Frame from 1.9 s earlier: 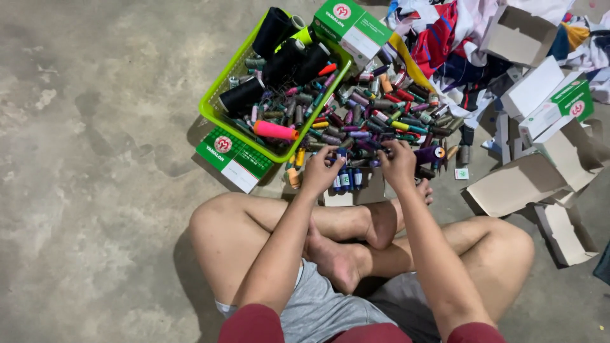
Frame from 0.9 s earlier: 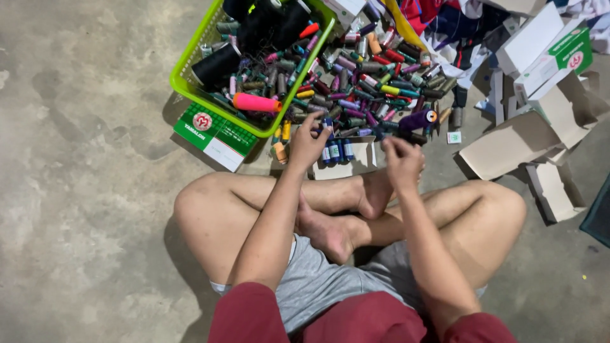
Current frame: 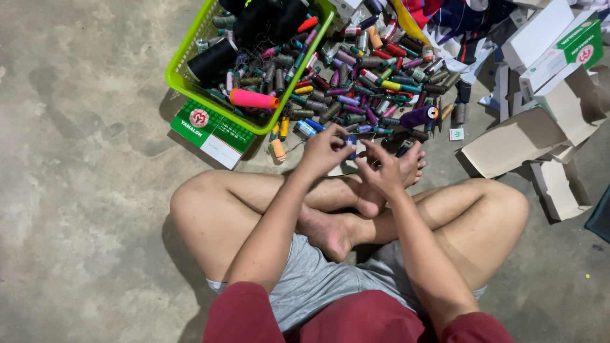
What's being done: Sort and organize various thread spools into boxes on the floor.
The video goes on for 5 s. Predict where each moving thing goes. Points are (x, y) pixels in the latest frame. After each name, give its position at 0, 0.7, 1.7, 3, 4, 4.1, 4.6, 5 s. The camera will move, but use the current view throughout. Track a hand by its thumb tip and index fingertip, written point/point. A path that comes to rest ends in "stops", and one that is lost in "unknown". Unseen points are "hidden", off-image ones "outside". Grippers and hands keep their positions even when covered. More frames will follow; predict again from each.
navy thread spool: (374, 148) (383, 136) (374, 134) (375, 135) (355, 138) (357, 136) (350, 143) (346, 146)
left hand: (353, 149)/(347, 137) (347, 141)/(347, 138) (317, 113)/(319, 115) (347, 152)/(356, 140) (339, 144)/(337, 143) (338, 142)/(337, 140) (341, 137)/(339, 130) (339, 123)/(338, 124)
right hand: (356, 160)/(362, 140) (383, 137)/(384, 131) (378, 137)/(381, 133) (377, 138)/(383, 131) (348, 142)/(361, 139) (351, 140)/(363, 138) (348, 147)/(356, 144) (346, 148)/(352, 145)

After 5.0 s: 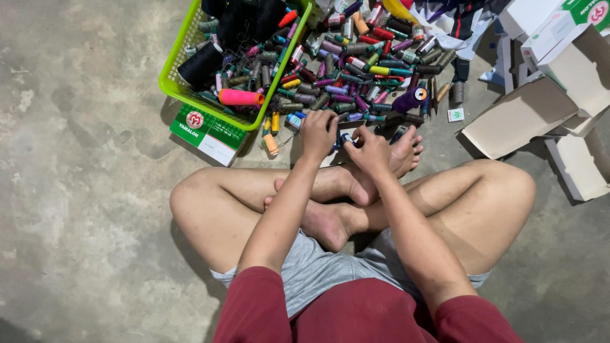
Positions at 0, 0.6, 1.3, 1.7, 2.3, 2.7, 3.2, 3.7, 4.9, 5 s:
left hand: (337, 117)/(336, 118) (319, 108)/(318, 93) (309, 148)/(297, 133) (335, 160)/(334, 159) (331, 154)/(331, 146) (298, 140)/(294, 145) (302, 142)/(294, 150) stops

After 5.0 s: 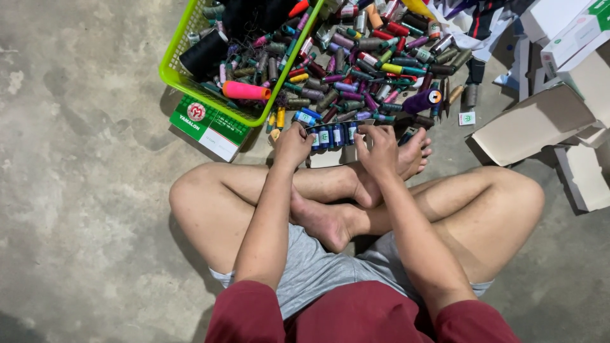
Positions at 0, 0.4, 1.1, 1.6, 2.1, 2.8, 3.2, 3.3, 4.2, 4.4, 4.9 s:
left hand: (313, 135)/(304, 138) (314, 135)/(304, 138) (319, 136)/(305, 136) (319, 136)/(305, 135) (323, 136)/(307, 129) (360, 153)/(364, 141) (356, 150)/(362, 137) (356, 150)/(362, 137) (355, 156)/(352, 159) (355, 156)/(352, 158) (355, 155)/(354, 151)
right hand: (357, 137)/(358, 129) (370, 131)/(370, 123) (349, 94)/(353, 86) (353, 102)/(366, 86) (368, 142)/(368, 138) (372, 145)/(371, 138) (372, 144)/(372, 135) (373, 142)/(373, 131) (313, 90)/(307, 77) (313, 89)/(310, 80) (323, 80)/(321, 68)

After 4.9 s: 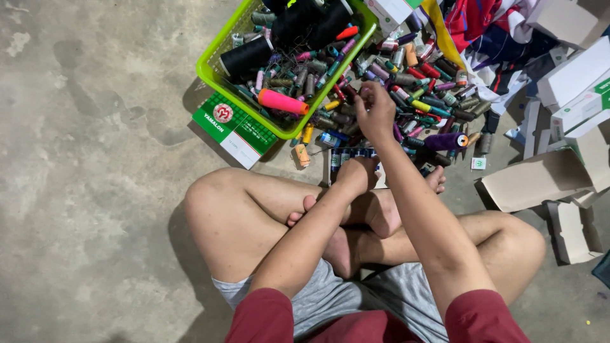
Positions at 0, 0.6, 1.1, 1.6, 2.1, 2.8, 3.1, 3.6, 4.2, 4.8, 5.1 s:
purple thread cone: (445, 142) (445, 142) (445, 142) (445, 142) (461, 162) (471, 165) (481, 165) (480, 160) stops
left hand: (376, 177)/(374, 172) (376, 180)/(374, 173) (385, 183)/(389, 169) (392, 189)/(394, 177) stops
right hand: (357, 98)/(358, 87) (345, 119)/(355, 95) (530, 163)/(529, 162) (470, 169)/(471, 161) (456, 175)/(460, 184) (451, 177)/(468, 167) (458, 173)/(471, 159) (441, 185)/(434, 179) (421, 159)/(430, 140) (424, 158)/(427, 146) (435, 148)/(435, 142)

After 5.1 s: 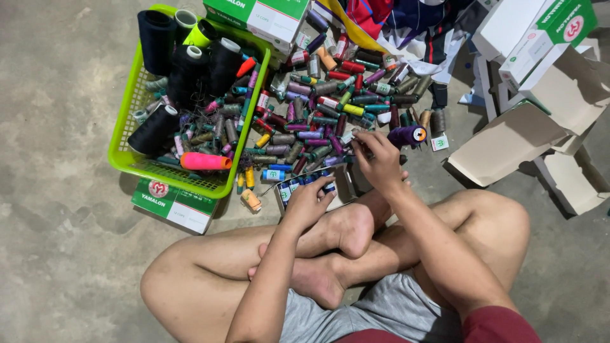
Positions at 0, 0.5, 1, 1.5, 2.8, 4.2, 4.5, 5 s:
gray thread spool with white label: (349, 137) (349, 140) (348, 140) (352, 137) (358, 138) (363, 140) (365, 138) (361, 134)

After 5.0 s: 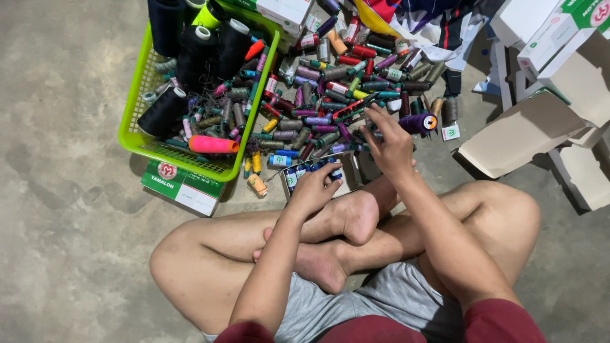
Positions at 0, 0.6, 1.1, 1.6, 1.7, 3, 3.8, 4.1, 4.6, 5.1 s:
gray thread spool with white label: (372, 121) (367, 123) (364, 124) (364, 132) (365, 132) (316, 148) (327, 155) (336, 158) (340, 155) (336, 159)
left hand: (337, 183)/(342, 166) (338, 183)/(343, 166) (338, 184)/(343, 167) (338, 184)/(344, 166) (338, 184)/(344, 167) (324, 157)/(310, 134) (319, 154)/(328, 145) (327, 159)/(331, 152) (325, 156)/(329, 146) (323, 154)/(324, 155)
right hand: (361, 125)/(365, 111) (362, 127)/(366, 113) (358, 129)/(360, 116) (358, 134)/(365, 127) (357, 134)/(364, 126) (381, 120)/(374, 116) (331, 167)/(327, 143) (336, 163)/(332, 147) (339, 162)/(333, 151) (335, 166)/(327, 149)

